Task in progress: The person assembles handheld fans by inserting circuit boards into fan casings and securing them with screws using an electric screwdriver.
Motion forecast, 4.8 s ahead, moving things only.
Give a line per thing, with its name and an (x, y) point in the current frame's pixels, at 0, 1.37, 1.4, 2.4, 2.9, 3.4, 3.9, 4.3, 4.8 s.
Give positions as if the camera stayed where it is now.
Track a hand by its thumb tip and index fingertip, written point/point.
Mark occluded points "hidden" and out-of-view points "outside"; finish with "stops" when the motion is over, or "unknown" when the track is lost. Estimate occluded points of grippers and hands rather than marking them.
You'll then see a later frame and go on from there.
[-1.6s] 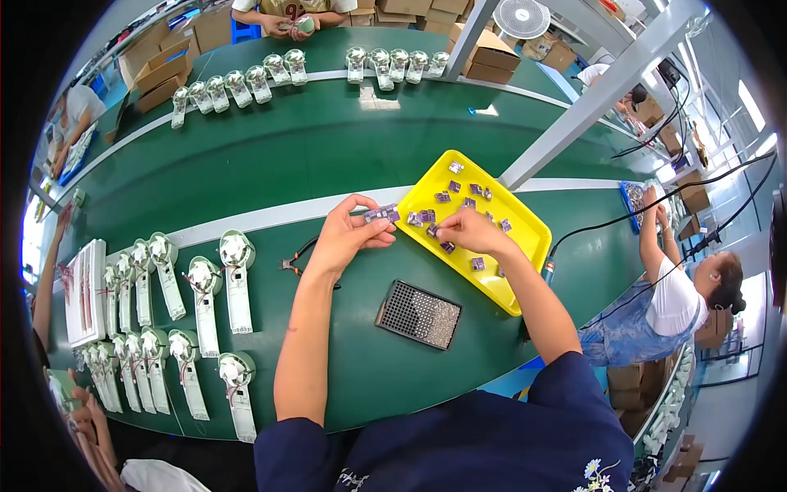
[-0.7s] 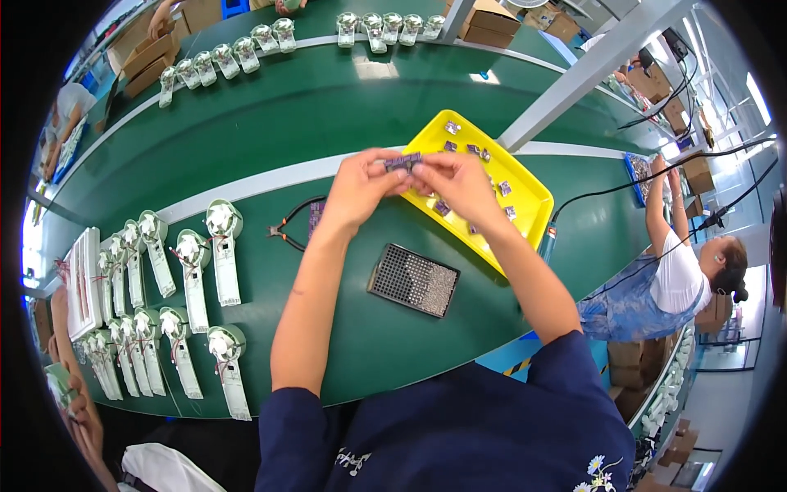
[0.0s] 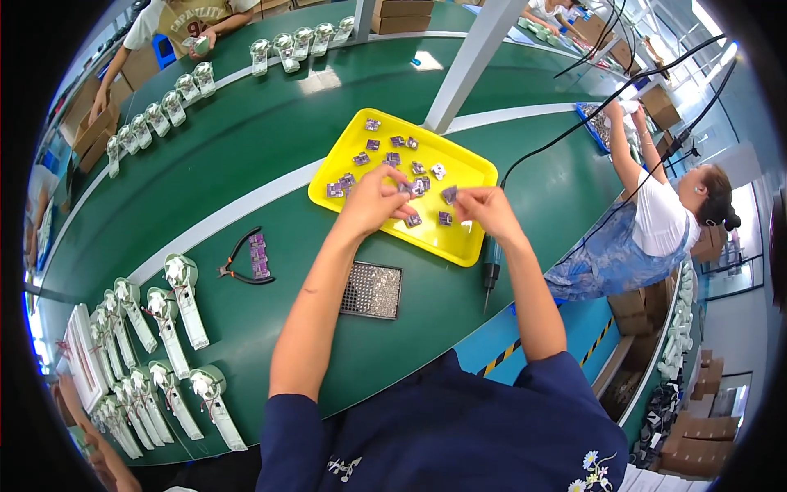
purple circuit board strip: (258, 256) (265, 236) (267, 236) (277, 194) (278, 200) (298, 200) (315, 197) (299, 192) (304, 188)
left hand: (408, 196)/(408, 183) (266, 237)/(266, 229) (265, 236)/(265, 228) (289, 197)/(282, 184) (290, 199)/(286, 196) (308, 200)/(308, 184) (323, 203)/(320, 189) (306, 198)/(303, 186) (309, 198)/(306, 186)
right hand: (456, 194)/(450, 197) (283, 229)/(281, 224) (283, 228)/(282, 223) (296, 186)/(296, 181) (296, 194)/(299, 185) (352, 177)/(355, 167) (332, 191)/(331, 185) (323, 187)/(326, 182) (329, 180)/(334, 181)

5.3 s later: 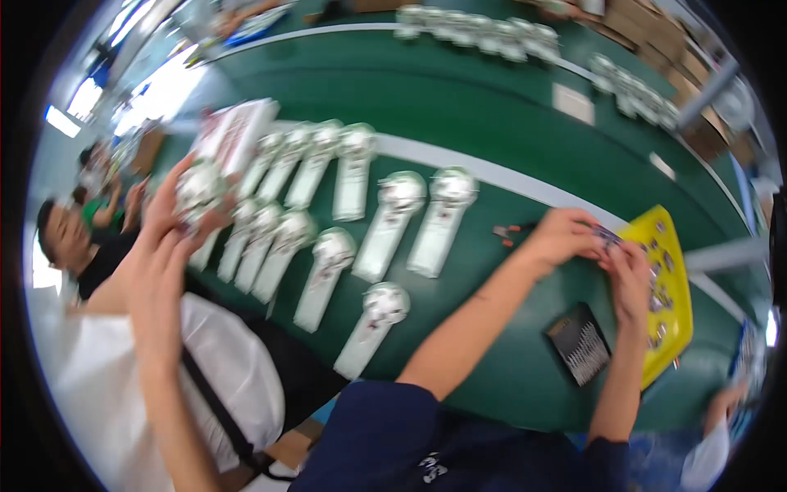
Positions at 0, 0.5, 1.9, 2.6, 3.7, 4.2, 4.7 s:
pale green handheld fan casing: (373, 326) (373, 326) (373, 326) (373, 326) (373, 326) (386, 327) (393, 329)
left hand: (601, 241)/(601, 227) (596, 245)/(598, 233) (609, 256)/(608, 249) (635, 327)/(637, 319) (354, 357)/(341, 329) (380, 329)/(387, 306) (382, 324)/(386, 313)
right hand: (614, 247)/(613, 243) (611, 252)/(611, 252) (658, 301)/(655, 299) (645, 337)/(639, 326) (512, 398)/(525, 383) (500, 386)/(502, 367) (405, 360)/(415, 343)

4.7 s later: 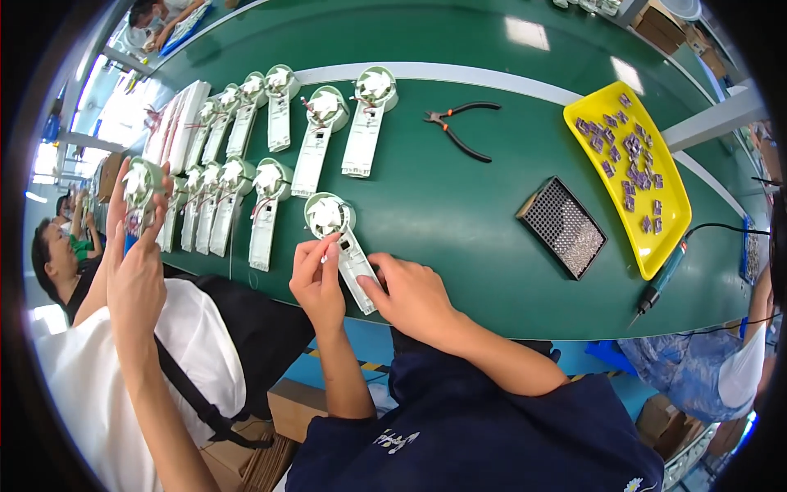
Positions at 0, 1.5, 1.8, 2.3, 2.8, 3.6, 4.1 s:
pale green handheld fan casing: (344, 247) (476, 243) stops
small purple circuit board: hidden (509, 258) (503, 255) (522, 246) (480, 248) (477, 249) (473, 244)
left hand: (333, 245)/(335, 232) (451, 243)/(464, 237) stops
right hand: (366, 280)/(375, 260) (523, 245)/(504, 235) (504, 270)/(507, 239) (530, 249)/(517, 224) (484, 263)/(478, 233) (485, 265)/(478, 240) (484, 253)/(481, 236)

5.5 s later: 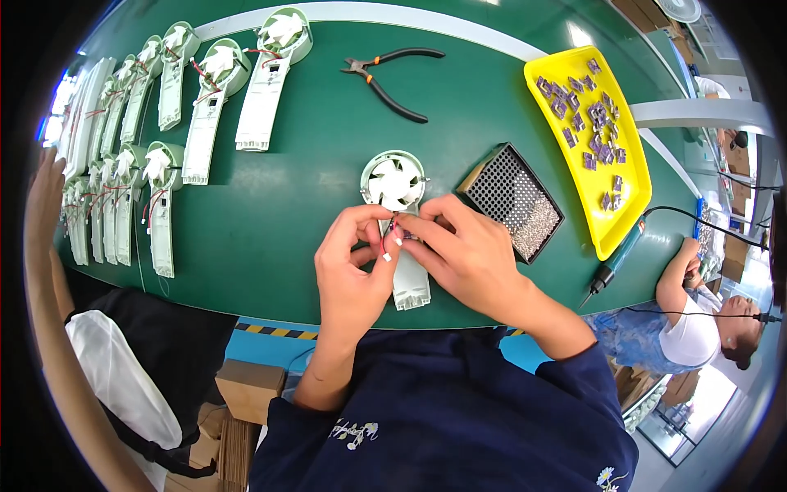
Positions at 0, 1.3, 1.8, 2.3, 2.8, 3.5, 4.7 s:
small purple circuit board: (398, 229) (397, 234) (400, 233) (401, 234) (402, 234) (415, 230) (416, 231)
teal electric screwdriver: (619, 256) (684, 283) (657, 283) (643, 269) (636, 273) (511, 351) (476, 378)
left hand: (400, 233)/(389, 215) (386, 236)/(386, 223) (390, 234)/(390, 221) (391, 234)/(391, 219) (395, 234)/(392, 219) (404, 228)/(402, 216) (406, 231)/(406, 217)
right hand: (413, 244)/(409, 221) (694, 314)/(689, 255) (657, 335)/(698, 233) (629, 339)/(622, 226) (634, 369)/(660, 242) (558, 427)/(648, 297) (483, 401)/(506, 276)

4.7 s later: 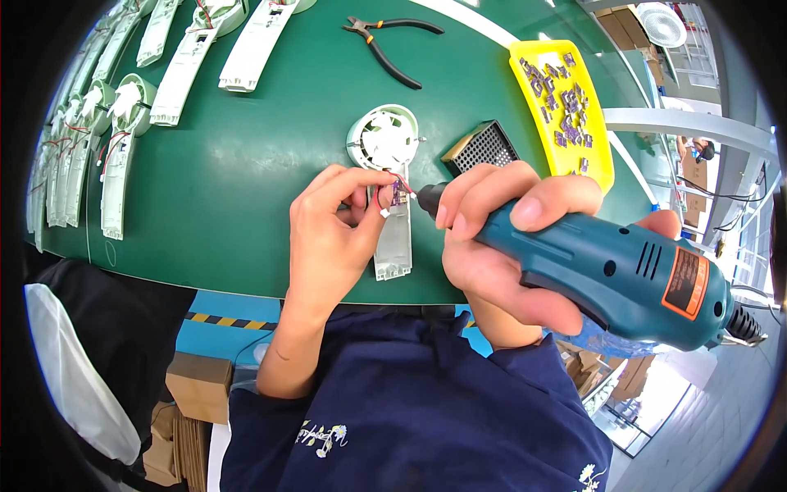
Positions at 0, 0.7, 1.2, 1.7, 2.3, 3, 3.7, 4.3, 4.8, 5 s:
pale green handheld fan casing: (390, 189) (390, 192) (391, 189) (389, 188) (389, 191) (392, 194) (384, 186) (389, 184) (365, 170) (374, 134)
small purple circuit board: (398, 192) (394, 194) (393, 199) (393, 189) (395, 196) (395, 195) (389, 192) (397, 188) (369, 169) (375, 131)
teal electric screwdriver: (590, 264) (595, 191) (597, 186) (593, 130) (612, 238) (578, 279) (566, 268) (606, 263) (579, 262) (578, 262)
left hand: (387, 192)/(390, 177) (387, 194)/(393, 173) (400, 208)/(399, 187) (399, 220)/(396, 203) (392, 214)/(397, 182) (388, 207)/(393, 179) (385, 201)/(391, 177) (384, 195)/(401, 175) (348, 162)/(356, 151) (344, 120)/(348, 103)
right hand: (521, 348)/(539, 208) (648, 263)/(662, 151) (649, 244)/(651, 133) (663, 189)/(537, 95) (626, 322)/(667, 145) (500, 375)/(563, 235) (473, 317)/(515, 219) (624, 286)/(629, 240) (596, 254)/(591, 248) (591, 255)/(589, 246)

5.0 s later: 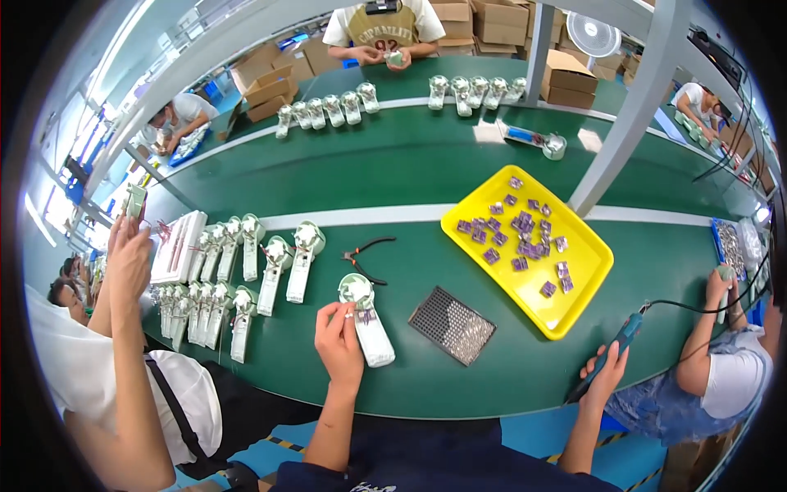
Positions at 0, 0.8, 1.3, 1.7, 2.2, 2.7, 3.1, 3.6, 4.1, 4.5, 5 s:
pale green handheld fan casing: (366, 317) (408, 95) (409, 106) (424, 98) (424, 98) (424, 98) (424, 98) hidden hidden hidden hidden
pale green handheld fan casing: (303, 258) (303, 258) (303, 258) (303, 258) (300, 263) (363, 330) (371, 346) (381, 346) stops
small purple circuit board: hidden hidden hidden hidden hidden (492, 255) (494, 257) (395, 353) (388, 349) (391, 351) (384, 351)
teal electric screwdriver: (610, 355) (622, 355) (628, 346) (614, 351) (609, 358) (610, 322) (607, 334) stops
left hand: (345, 313)/(348, 304) (398, 92)/(401, 96) (394, 106)/(393, 91) (279, 234)/(279, 217) (295, 253)/(293, 247) (342, 329)/(342, 326) (360, 347)/(359, 340) (362, 344)/(371, 342) stops
right hand: (618, 343)/(619, 334) (607, 358)/(622, 360) (611, 351)/(620, 355) (618, 339)/(615, 339) (616, 338)/(614, 338) (604, 329)/(626, 314) (507, 270)/(494, 259) (404, 359)/(397, 332) (391, 362)/(393, 351) (400, 366)/(395, 352) (396, 362)/(386, 343)

